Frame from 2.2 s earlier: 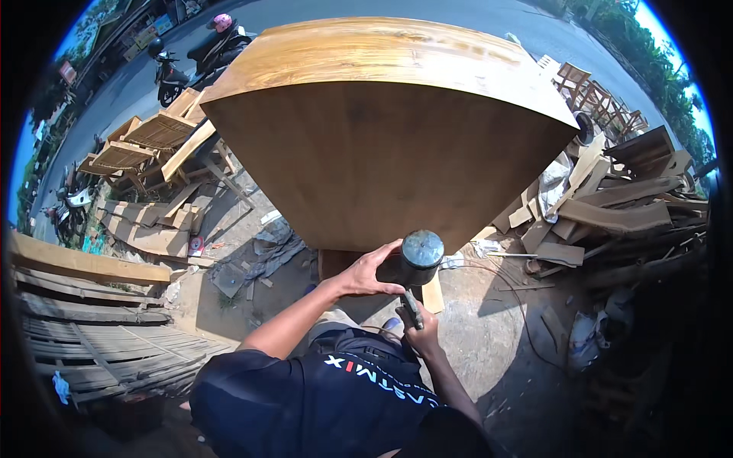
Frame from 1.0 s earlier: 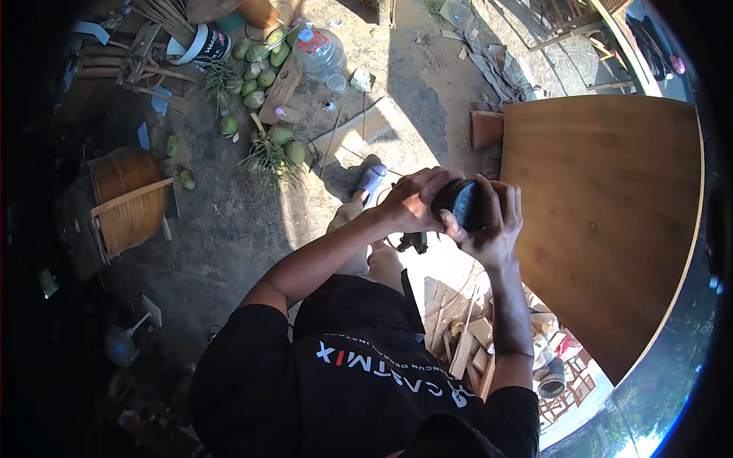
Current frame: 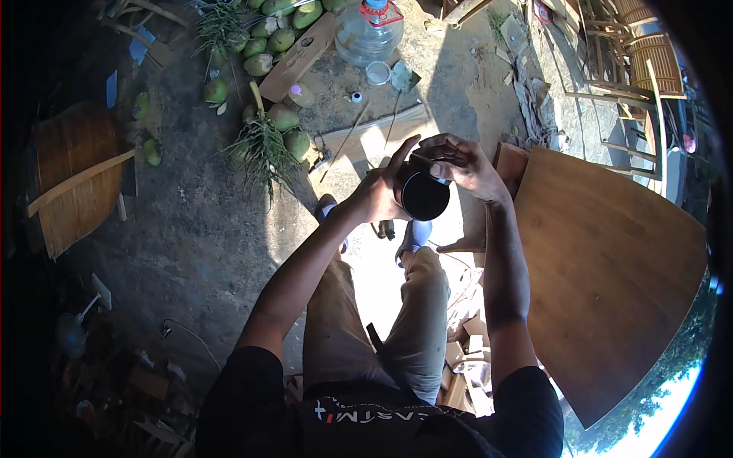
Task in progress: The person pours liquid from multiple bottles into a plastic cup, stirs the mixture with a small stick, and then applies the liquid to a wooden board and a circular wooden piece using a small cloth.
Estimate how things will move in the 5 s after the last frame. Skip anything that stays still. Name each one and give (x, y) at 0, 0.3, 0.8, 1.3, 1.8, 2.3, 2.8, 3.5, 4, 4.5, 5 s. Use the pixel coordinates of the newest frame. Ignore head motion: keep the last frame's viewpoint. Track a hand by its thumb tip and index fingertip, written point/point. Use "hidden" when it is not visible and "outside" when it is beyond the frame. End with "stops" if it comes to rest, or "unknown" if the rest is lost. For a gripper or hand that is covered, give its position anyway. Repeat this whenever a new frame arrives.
spray gun with black cup and hose: (417, 197) (389, 172) (376, 143) (370, 136) (360, 141) (368, 137) (373, 135) (377, 133) (350, 135) (308, 159) (310, 165)
round dark spray cup lid: (435, 163) (393, 160) (377, 134) (372, 128) (363, 130) (376, 123) (381, 124) (380, 125) (352, 126) (303, 154) (305, 160)
plastic bottle of amber liquid: (302, 96) (302, 96) (302, 96) (302, 96) (302, 96) (304, 91) (343, 101) (441, 104) (432, 89) stops
pink bottle cap: (295, 89) (295, 89) (295, 89) (295, 89) (295, 89) (299, 84) (352, 102) (450, 94) (444, 83) stops
left hand: (415, 220)/(406, 137) (402, 185)/(389, 145) (388, 153)/(375, 130) (377, 145)/(363, 122) (368, 152)/(354, 132) (371, 147)/(356, 131) (367, 144)/(352, 127) (381, 140)/(364, 116) (359, 145)/(344, 120) (320, 165)/(304, 153) (323, 162)/(304, 156)
right hand: (431, 166)/(426, 143) (391, 178)/(385, 146) (378, 147)/(369, 126) (369, 121)/(369, 104) (317, 110)/(318, 83) (299, 99)/(302, 77) (337, 108)/(336, 79) (434, 105)/(445, 87) (429, 86)/(444, 73) stops

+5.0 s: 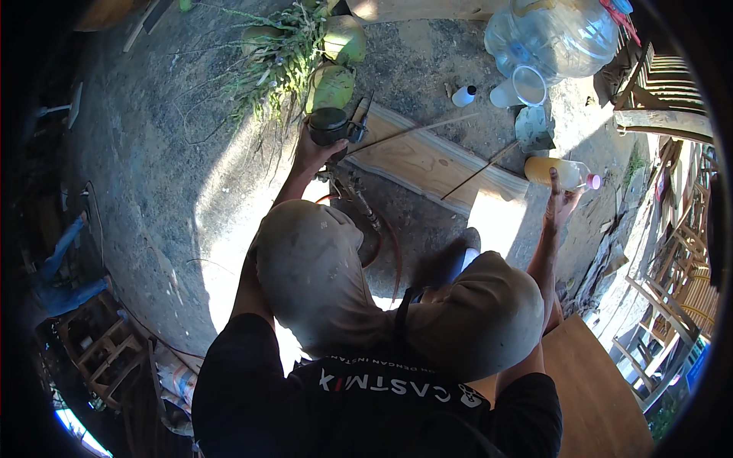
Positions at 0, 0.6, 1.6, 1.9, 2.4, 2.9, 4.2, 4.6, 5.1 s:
spray gun with black cup and hose: (328, 133) (337, 130) (325, 125) (326, 121) (337, 118) (351, 112) (365, 119) stops
round dark spray cup lid: (328, 121) (338, 119) (322, 115) (326, 110) (336, 106) (350, 98) stops
plastic bottle of amber liquid: (558, 174) (560, 175) (560, 176) (560, 176) (560, 176) (560, 176) (560, 176) (564, 178) (586, 186)
pink bottle cap: (593, 181) (595, 184) (596, 184) (596, 184) (596, 184) (596, 184) (596, 184) (594, 184) (637, 204)
left hand: (348, 143)/(330, 115) (352, 142)/(324, 117) (345, 143)/(333, 113) (353, 131)/(337, 103) (356, 127)/(324, 98) (367, 125)/(329, 97) (344, 144)/(323, 115) (377, 110)/(377, 107) (613, 193)/(620, 184)
right hand: (553, 172)/(578, 170) (552, 176)/(579, 174) (373, 143)/(369, 128) (387, 137)/(377, 123) (401, 135)/(389, 123) (416, 145)/(416, 132) (428, 149)/(433, 136) (549, 176)/(578, 186) (566, 173)/(588, 172)

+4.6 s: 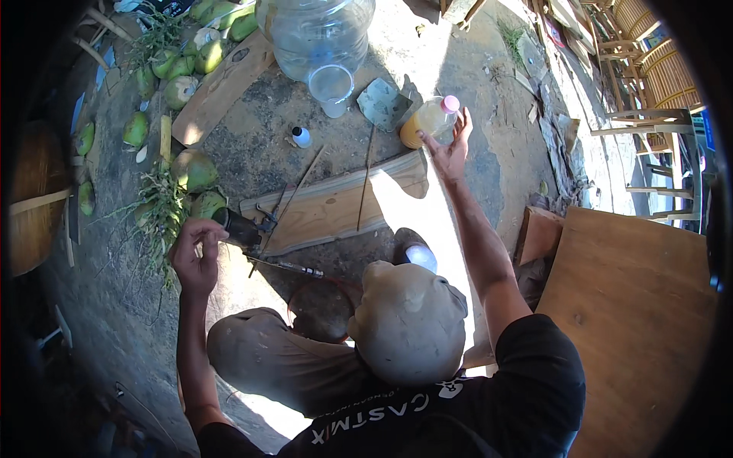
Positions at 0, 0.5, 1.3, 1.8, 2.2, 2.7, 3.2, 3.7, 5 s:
plastic bottle of amber liquid: (429, 123) (440, 115) (430, 133) (477, 150) (463, 142) (453, 124) (459, 128) (453, 132) (458, 128)
pink bottle cap: (450, 104) (463, 91) hidden hidden (348, 196) stops
clear plastic cup: (332, 89) (332, 89) (332, 89) (332, 89) (332, 89) (367, 108) (402, 122) stops
left hand: (217, 232)/(218, 228) (460, 98)/(464, 81) (423, 70)/(381, 87) (360, 210)/(358, 193) (360, 117)/(308, 97) (381, 124)/(351, 92) (412, 142)/(388, 101) (414, 148)/(391, 107) (416, 147)/(395, 103)
right hand: (420, 131)/(455, 113) (417, 121)/(441, 97) (414, 144)/(445, 107) (473, 141)/(500, 123) (447, 147)/(472, 121) (449, 142)/(458, 101) (466, 149)/(463, 105) (468, 156)/(461, 110) (468, 156)/(465, 107)

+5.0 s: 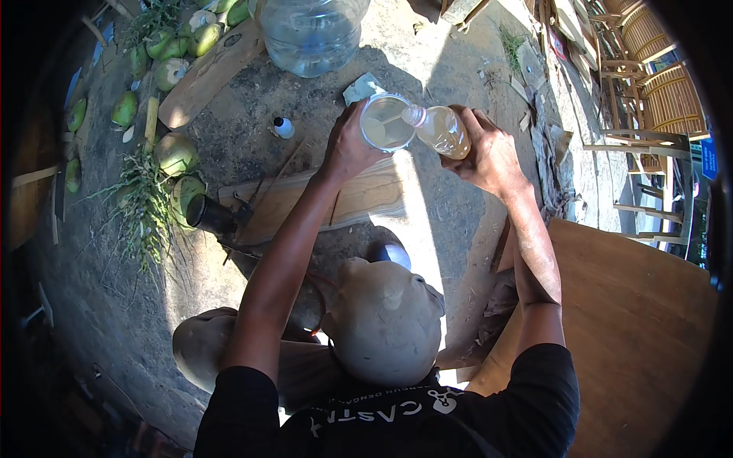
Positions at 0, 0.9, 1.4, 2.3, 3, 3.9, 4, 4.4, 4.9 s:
plastic bottle of amber liquid: (443, 131) (461, 137) (225, 145) (200, 144) stops
pink bottle cap: (327, 190) (327, 190) (327, 190) (327, 190) (179, 129) (172, 133) stops
clear plastic cup: (387, 123) outside (84, 188) (110, 229) (95, 206) (119, 202) (133, 196) (157, 180) (158, 187)
right hand: (451, 160)/(452, 110) (443, 141)/(468, 107) (217, 166)/(225, 102) (316, 180)/(314, 160) (190, 122)/(181, 121) outside outside outside outside

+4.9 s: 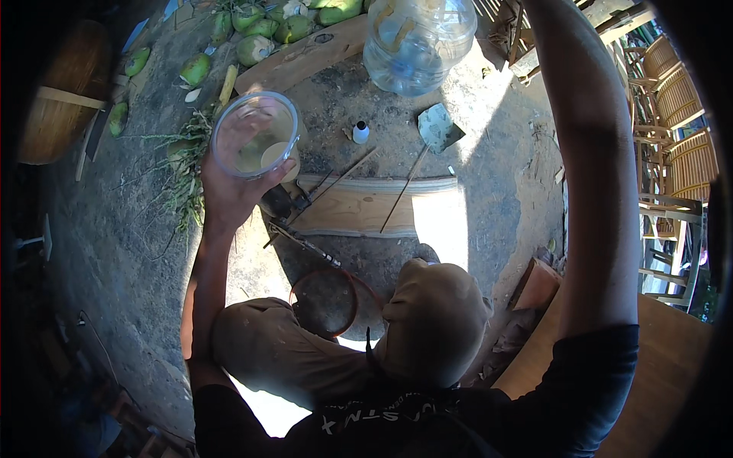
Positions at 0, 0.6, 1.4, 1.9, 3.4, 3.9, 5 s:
clear plastic cup: (259, 140) (264, 133) (292, 106) (417, 51) (496, 190) (493, 190) (488, 194)
large clear jug with red handle: (418, 41) (418, 41) (411, 30) (479, 49) (566, 261) (571, 259) (588, 259)
left hand: (288, 164)/(262, 119) (291, 158)/(266, 111) (322, 137)/(286, 75) (445, 84)/(412, 28) (482, 196)/(495, 165) (482, 204)/(492, 165) (489, 212)/(491, 172)
right hand: outside (441, 197)/(440, 187) outside (513, 7)/(525, 8) (516, 223)/(527, 200) (514, 222)/(523, 196) (513, 228)/(523, 206)

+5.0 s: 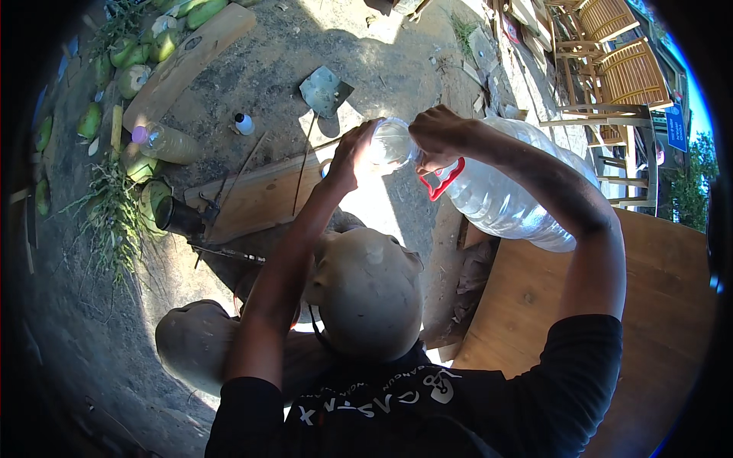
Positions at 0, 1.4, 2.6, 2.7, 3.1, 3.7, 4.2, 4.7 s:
clear plastic cup: (389, 144) (345, 50) (127, 165) (130, 162) (116, 198) (123, 237) (141, 229) (202, 188)
large clear jug with red handle: (518, 185) (467, 133) (202, 62) stops
blue jug cap: (329, 172) (329, 172) (329, 172) (331, 174) (315, 81) hidden hidden hidden
thin wooden stirring stick: (304, 164) (304, 164) (304, 164) (304, 164) (304, 164) (304, 164) (304, 164) (315, 173)
left hand: (396, 162)/(385, 121) (369, 80)/(355, 23) (145, 173)/(116, 129) (149, 171)/(122, 126) (137, 209)/(110, 167) (149, 244)/(114, 215) (168, 240)/(131, 203) (225, 209)/(196, 161)
right hand: (424, 172)/(432, 145) (476, 30)/(482, 15) (316, 147)/(315, 123) (339, 195)/(326, 164) (303, 85)/(309, 65) outside (295, 38)/(311, 49) (319, 133)/(323, 139)

